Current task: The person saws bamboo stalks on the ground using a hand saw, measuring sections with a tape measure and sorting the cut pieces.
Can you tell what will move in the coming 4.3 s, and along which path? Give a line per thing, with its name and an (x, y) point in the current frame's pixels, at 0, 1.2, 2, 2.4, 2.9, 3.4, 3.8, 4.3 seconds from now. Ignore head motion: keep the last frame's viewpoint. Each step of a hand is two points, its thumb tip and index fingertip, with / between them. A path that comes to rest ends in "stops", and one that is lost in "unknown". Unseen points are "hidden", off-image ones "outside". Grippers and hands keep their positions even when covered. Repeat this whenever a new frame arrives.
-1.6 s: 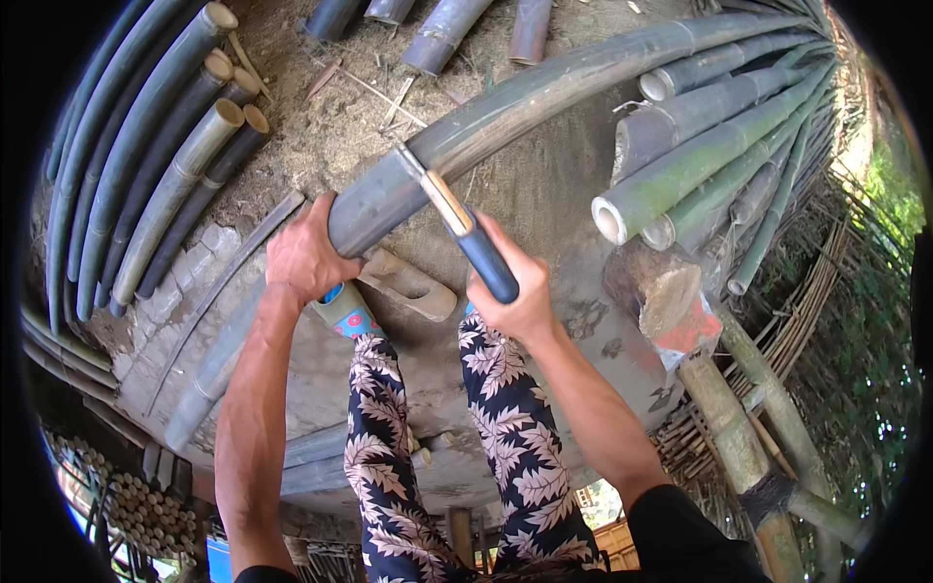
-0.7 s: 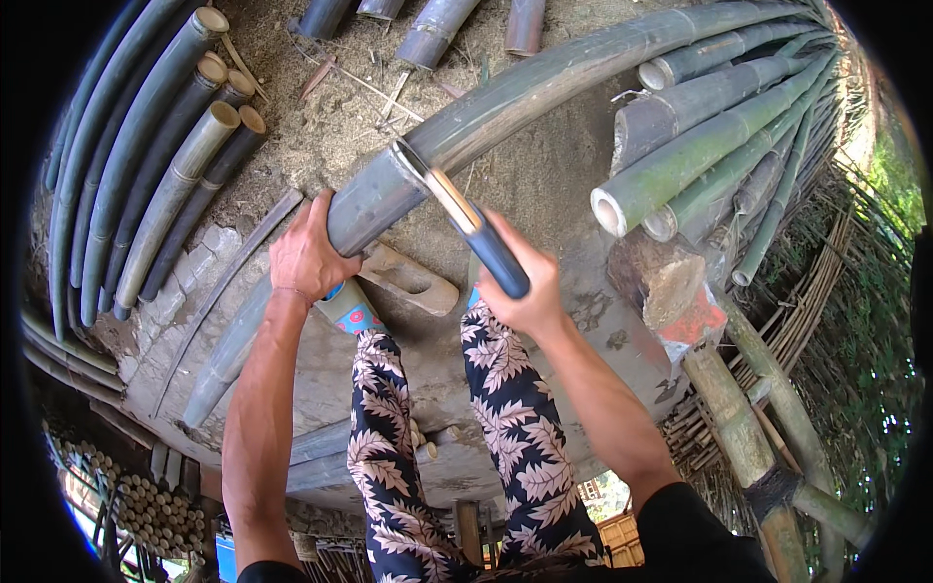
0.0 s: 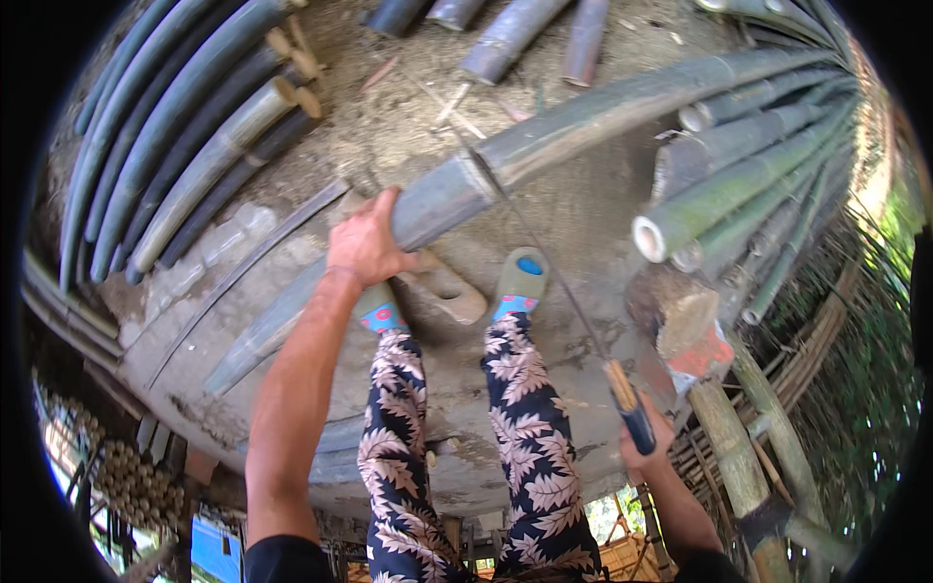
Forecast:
hand saw: (561, 284) (539, 307) (633, 463) (685, 419) (690, 429) (670, 437) (649, 463) (628, 462)
long bamboo pole: (598, 114) (690, 99) (690, 99) (716, 77) (705, 92) (661, 94) (598, 148) (476, 217)
pale gray cut bamboo section: (309, 291) (223, 200) (190, 154) stops
left hand: (413, 258)/(398, 192) (250, 196)/(235, 138) (567, 122)/(526, 49) (583, 187)/(556, 126) (375, 314)/(322, 227) (607, 186)/(584, 122) (377, 360)/(348, 288) (307, 379)/(282, 332)
right hand: (626, 423)/(638, 383) (602, 470)/(621, 428) (631, 524)/(657, 490) (675, 510)/(695, 483) (689, 495)/(698, 471) (665, 508)/(672, 488) (649, 533)/(658, 511) (642, 533)/(651, 507)

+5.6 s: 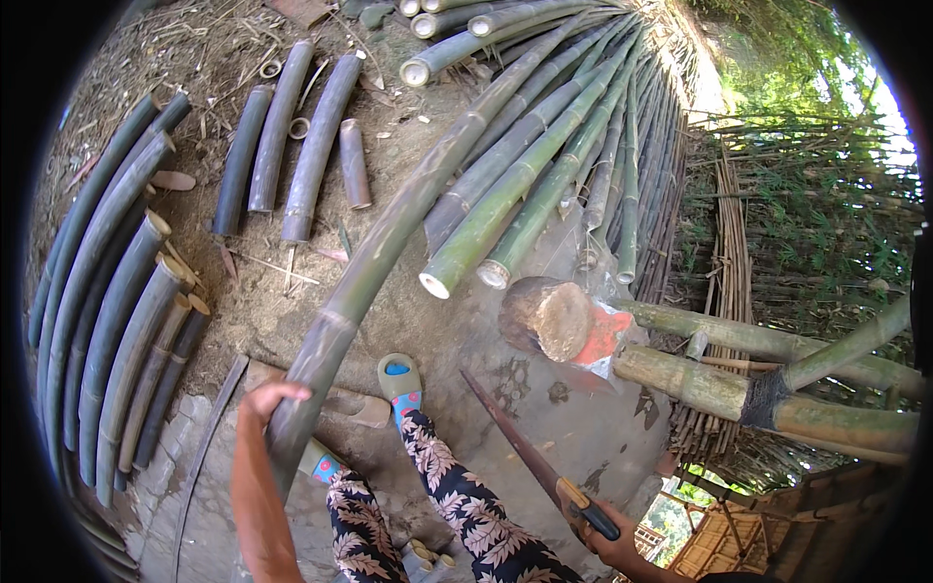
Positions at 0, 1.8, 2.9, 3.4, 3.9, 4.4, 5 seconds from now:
hand saw: (539, 463) (325, 435) (357, 414) (376, 397) (380, 402) (427, 420) (491, 405)
long bamboo pole: (386, 240) (259, 454) (262, 460) (258, 442) (262, 452) (258, 473) (297, 346)
left hand: (298, 397)/(302, 385) (293, 444)/(267, 413) (302, 440)/(267, 403) (307, 394)/(266, 369) (301, 399)/(266, 376) (286, 399)/(259, 388) (310, 385)/(274, 356)
right hand: (586, 531)/(585, 506) (481, 577)/(482, 499) (498, 497)/(490, 447) (509, 503)/(498, 480) (502, 508)/(492, 481) (532, 549)/(551, 555) (593, 525)/(590, 482)

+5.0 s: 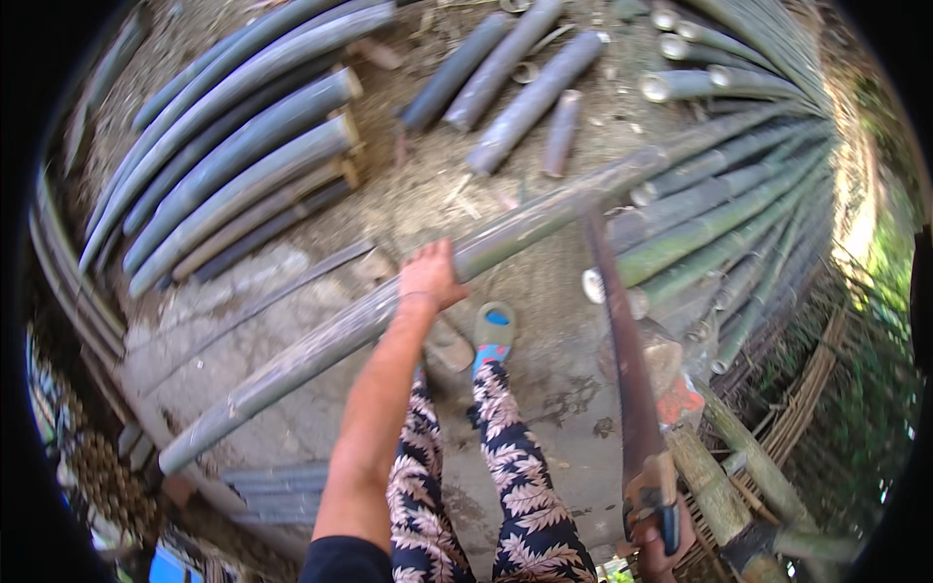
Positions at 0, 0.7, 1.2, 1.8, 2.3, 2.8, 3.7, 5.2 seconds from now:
hand saw: (637, 394) (632, 465) (561, 485) (521, 358) (466, 380) stops
long bamboo pole: (481, 251) (561, 209) (446, 274) (319, 339) (327, 346) (373, 296) (286, 408) (282, 408)
thin bamboo measuring strip: (251, 310) (251, 310) (251, 310) (251, 310) (251, 310) (251, 310) (255, 392) (245, 427)
notched wooden support block: (440, 335) (440, 335) (440, 335) (440, 335) (440, 335) (424, 301) (426, 309) (426, 309)
left hand: (466, 290)/(445, 245) (537, 247)/(521, 212) (273, 410)/(254, 378) (252, 394)/(238, 376) (268, 387)/(259, 372) (269, 383)/(251, 368) (309, 418)/(299, 411) (276, 430)/(267, 426)
right hand: (651, 528)/(662, 494) (623, 539)/(640, 517) (550, 519)/(574, 500) (519, 410)/(528, 388) (419, 384)/(437, 360) (417, 358)/(435, 334) (366, 414)/(352, 402) (305, 431)/(301, 422)

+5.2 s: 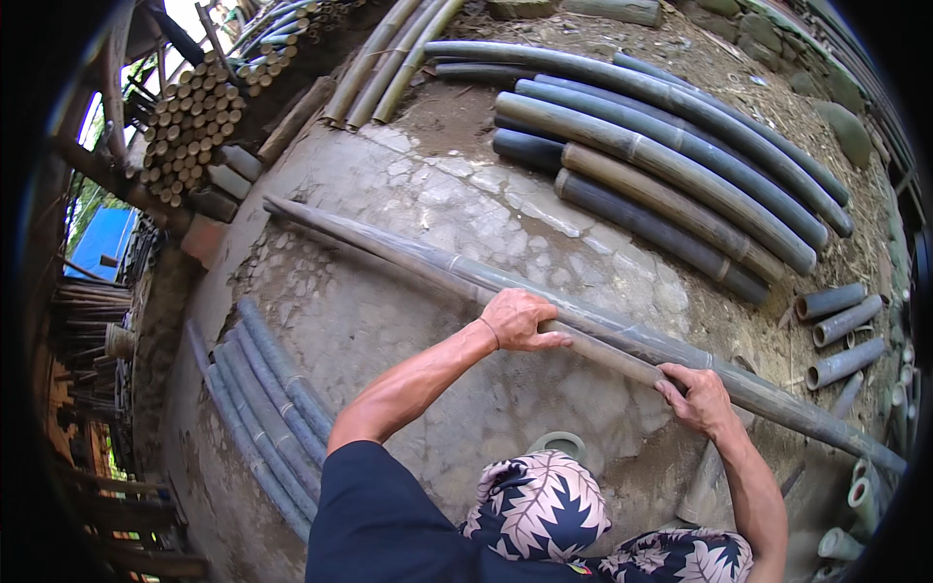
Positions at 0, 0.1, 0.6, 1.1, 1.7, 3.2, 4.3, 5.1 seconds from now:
hand saw: (789, 482) (787, 486) (778, 498) (784, 505) (759, 420) (843, 450) (824, 418) (788, 472)
long bamboo pole: (620, 332) (659, 339) (785, 373) (793, 371) (769, 361) (808, 390) (811, 386) (807, 381)
thin bamboo measuring strip: (466, 289) (487, 293) (578, 299) (593, 298) (563, 296) (562, 259) stops
left hand: (563, 341)/(533, 324) (581, 333)/(556, 316) (614, 292)/(604, 284) (621, 291)/(610, 286) (618, 292)/(604, 280) (787, 402)/(800, 368) (816, 382)/(797, 365) (790, 391)/(795, 362)
right hand: (654, 386)/(656, 371) (676, 379)/(677, 357) (722, 547)/(746, 545) (745, 549)/(759, 548) (735, 516)/(752, 501) (808, 539)/(823, 521) (800, 488)/(815, 471) (777, 545)/(788, 530)

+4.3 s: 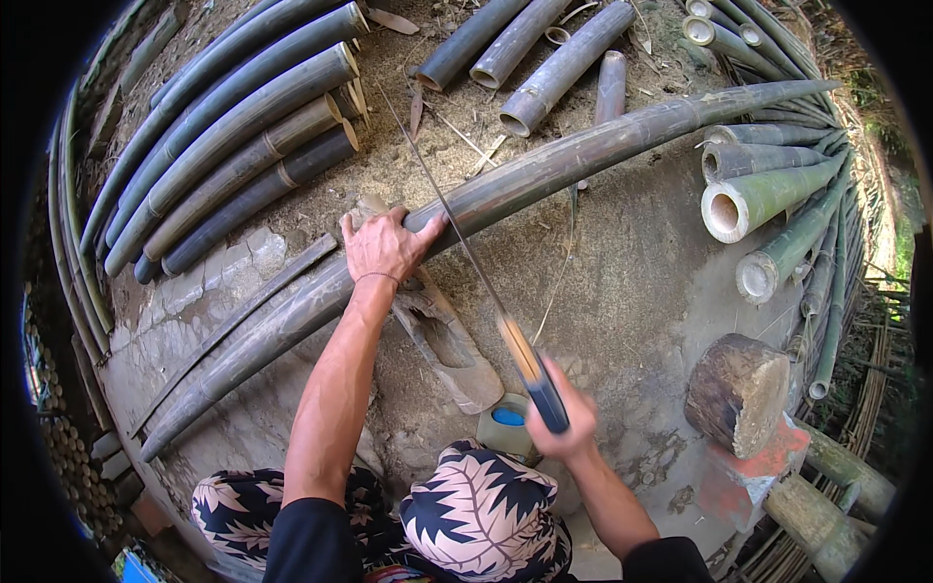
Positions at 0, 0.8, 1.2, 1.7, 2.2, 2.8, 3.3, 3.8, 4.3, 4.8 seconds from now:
hand saw: (478, 270) (521, 357) (520, 348) (514, 327) (492, 285) (507, 326) (523, 324) (442, 244) (509, 333) (515, 321)
long bamboo pole: (474, 204) (465, 202) (467, 199) (463, 204) (475, 210) (470, 212) (471, 196) (419, 250) (458, 213) (467, 194)
left hand: (441, 216)/(405, 219) (417, 264)/(400, 217) (418, 257)/(402, 210) (424, 259)/(409, 220) (433, 260)/(417, 220) (425, 258)/(413, 221) (430, 254)/(418, 215) (416, 291)/(395, 246) (416, 263)/(400, 231) (424, 244)/(410, 215)
right hand: (534, 399)/(547, 355) (572, 481)/(584, 449) (572, 477)/(582, 444) (563, 455)/(575, 420) (542, 413)/(555, 373) (550, 432)/(560, 400) (568, 440)/(582, 406) (501, 391)/(514, 321) (566, 480)/(579, 447) (557, 442)/(572, 407)

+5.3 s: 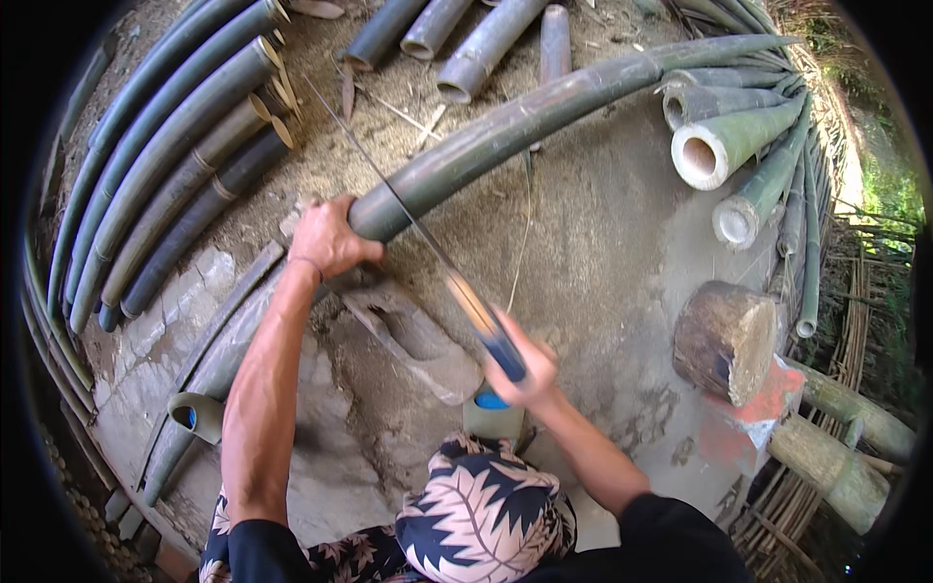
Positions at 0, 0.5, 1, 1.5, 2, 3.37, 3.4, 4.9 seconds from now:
hand saw: (423, 233) (389, 180) (415, 225) (441, 266) (459, 311) (582, 268) (586, 270) (239, 458)
long bamboo pole: (418, 185) (416, 178) (417, 179) (414, 183) (399, 196) (680, 14) (681, 13) hidden
left hand: (376, 247)/(355, 207) (380, 249)/(360, 209) (368, 247)/(351, 208) (368, 251)/(350, 205) (355, 259)/(342, 212) (530, 54)/outside (532, 48)/outside (51, 357)/(60, 334)
right hand: (487, 349)/(493, 300) (453, 301)/(458, 246) (478, 345)/(483, 293) (512, 396)/(519, 349) (533, 423)/(535, 383) (619, 410)/(637, 376) (622, 406)/(642, 374) (160, 303)/(54, 251)

